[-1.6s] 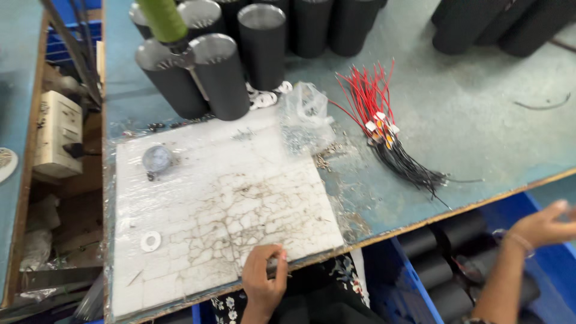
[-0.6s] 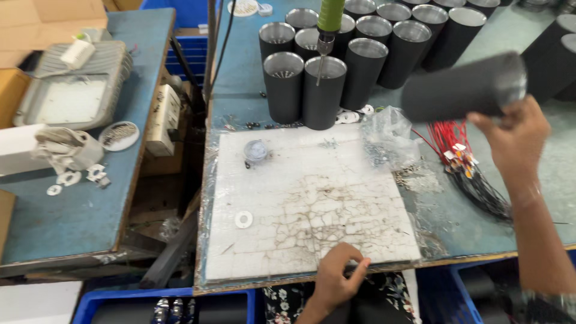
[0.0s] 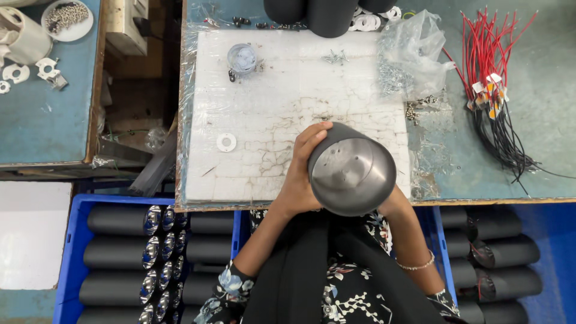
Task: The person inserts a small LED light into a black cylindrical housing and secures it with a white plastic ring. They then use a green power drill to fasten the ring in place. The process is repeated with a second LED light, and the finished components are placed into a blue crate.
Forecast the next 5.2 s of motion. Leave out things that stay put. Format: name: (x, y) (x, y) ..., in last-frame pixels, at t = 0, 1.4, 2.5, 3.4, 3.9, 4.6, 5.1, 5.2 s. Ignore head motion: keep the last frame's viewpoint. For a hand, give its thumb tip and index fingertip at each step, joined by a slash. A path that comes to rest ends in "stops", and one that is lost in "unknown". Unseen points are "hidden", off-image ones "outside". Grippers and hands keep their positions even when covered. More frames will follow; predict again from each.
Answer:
black cylindrical housing: (349, 168) (349, 165) (349, 165) (349, 165) (341, 168) (338, 166) (349, 157) (350, 157)
LED chip with red and black wires: hidden hidden (370, 160) (379, 106) (361, 175) (350, 187) (329, 168) (340, 148)
left hand: (352, 200)/(325, 134) (324, 193)/(291, 134) (234, 173)/(234, 165) (327, 152)/(324, 156) (317, 162)/(314, 163) (323, 157)/(318, 160) (320, 153)/(318, 151) (321, 153)/(320, 151)

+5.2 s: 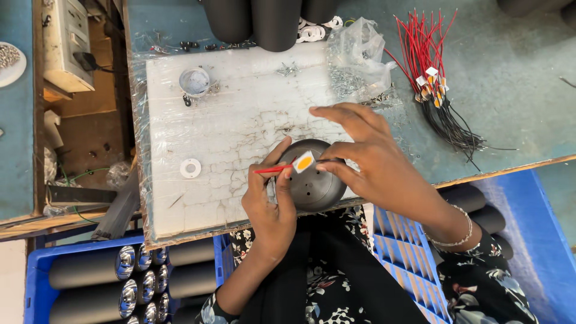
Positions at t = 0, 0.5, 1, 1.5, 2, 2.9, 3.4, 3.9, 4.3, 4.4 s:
black cylindrical housing: (311, 176) (315, 178) (305, 178) (309, 177) (310, 176) (311, 180) (311, 197) (305, 197) stops
LED chip with red and black wires: (304, 162) (317, 151) (306, 151) (318, 126) (313, 124) (307, 146) (310, 184) (302, 199) (308, 189) (295, 179)
left hand: (286, 170)/(285, 167) (294, 169)/(289, 171) (269, 192)/(267, 183) (293, 166)/(287, 163) (292, 165)/(287, 157) (290, 179)/(289, 175) (287, 200)/(291, 190) (279, 201)/(282, 197) (282, 202)/(283, 192) (293, 202)/(284, 185)
right hand: (321, 176)/(322, 167) (317, 168)/(321, 163) (312, 168)/(321, 166) (314, 168)/(316, 161) (314, 168)/(318, 163) (314, 169)/(316, 163) (321, 187)/(325, 184) (331, 197)/(319, 190) (319, 185)/(311, 182) (317, 178)/(318, 175)

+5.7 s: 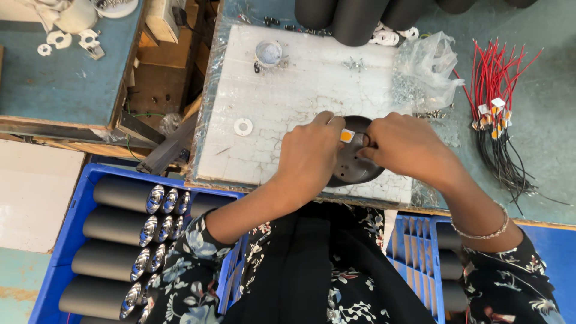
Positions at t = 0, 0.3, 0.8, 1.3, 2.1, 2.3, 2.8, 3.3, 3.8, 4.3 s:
small paste applicator stick: hidden hidden hidden hidden hidden (278, 50) (274, 54) (266, 58) (267, 52) (266, 39)
left hand: (341, 143)/(335, 133) (345, 141)/(341, 123) (344, 141)/(342, 133) stops
right hand: (362, 156)/(377, 155) (361, 156)/(373, 153) (361, 156)/(377, 156) (298, 63)/(288, 41) (281, 45)/(277, 47) (282, 42)/(280, 44) (282, 47)/(280, 50) (275, 53)/(274, 55) (278, 49)/(276, 50) (275, 38)/(274, 39)

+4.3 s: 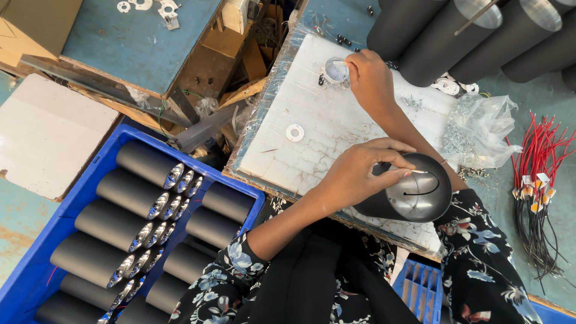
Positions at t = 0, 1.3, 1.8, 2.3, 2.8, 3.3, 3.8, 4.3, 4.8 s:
small paste applicator stick: (340, 63) (344, 69) (344, 77) (347, 77) (336, 79) (342, 66) (340, 64) (340, 65) (351, 66)
right hand: (350, 64)/(348, 65) (350, 68)/(346, 69) (353, 71)/(349, 71) (357, 70)/(353, 71) (347, 77)/(344, 78) (353, 65)/(349, 65) (354, 72)/(344, 63) (355, 74)/(345, 68) (366, 64)/(361, 63)

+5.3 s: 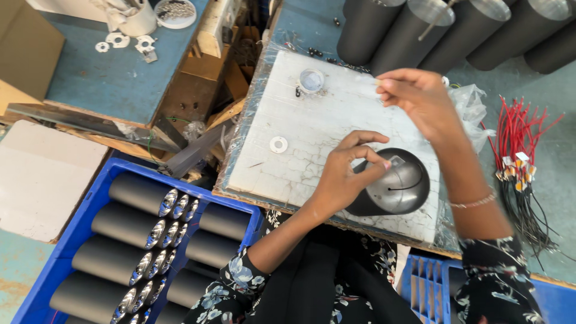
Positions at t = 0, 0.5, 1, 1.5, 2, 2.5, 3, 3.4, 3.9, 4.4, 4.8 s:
LED chip with red and black wires: (396, 162) (393, 159) (396, 159) (397, 161) (396, 163) (398, 163) (398, 163) (397, 162) (399, 164) (405, 173) (402, 173)
small paste applicator stick: (369, 81) (423, 156) (408, 168) (402, 169) (404, 169) (414, 171) (416, 173) (413, 169) (427, 162) (326, 86) (324, 97)
left hand: (385, 169)/(385, 169) (380, 164)/(383, 172) (383, 164)/(385, 172) (385, 168)/(388, 173) (384, 170)/(388, 174) (384, 168)/(387, 173) (384, 168)/(386, 174) (381, 167)/(388, 172) (383, 169)/(388, 175) (389, 184)/(391, 178) (384, 187)/(387, 176)
right hand: (389, 83)/(380, 79) (444, 163)/(444, 155) (420, 183)/(424, 177) (408, 196)/(411, 191) (412, 201)/(412, 189) (427, 193)/(431, 186) (430, 194)/(436, 187) (426, 193)/(429, 183) (442, 171)/(447, 164) (338, 87)/(337, 81) (405, 104)/(402, 95)

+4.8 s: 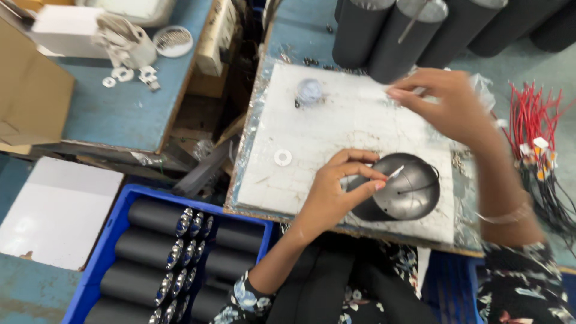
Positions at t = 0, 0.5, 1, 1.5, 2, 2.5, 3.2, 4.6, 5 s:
LED chip with red and black wires: (396, 173) (397, 165) (386, 172) (388, 177) (394, 176) (409, 173) (397, 177) (390, 188) (390, 190)
left hand: (379, 188)/(381, 177) (378, 177)/(380, 170) (377, 183)/(373, 177) (358, 186)/(362, 180) (370, 173)/(370, 169) (388, 181)/(388, 181) (363, 188)/(364, 176) (370, 192)/(372, 178) (375, 191)/(376, 178)
right hand: (393, 100)/(390, 91) (422, 185)/(422, 175) (400, 191)/(404, 183) (404, 193)/(414, 184) (403, 189)/(409, 183) (418, 184)/(415, 179) (404, 193)/(408, 183) (401, 194)/(400, 188) (402, 192)/(399, 189)

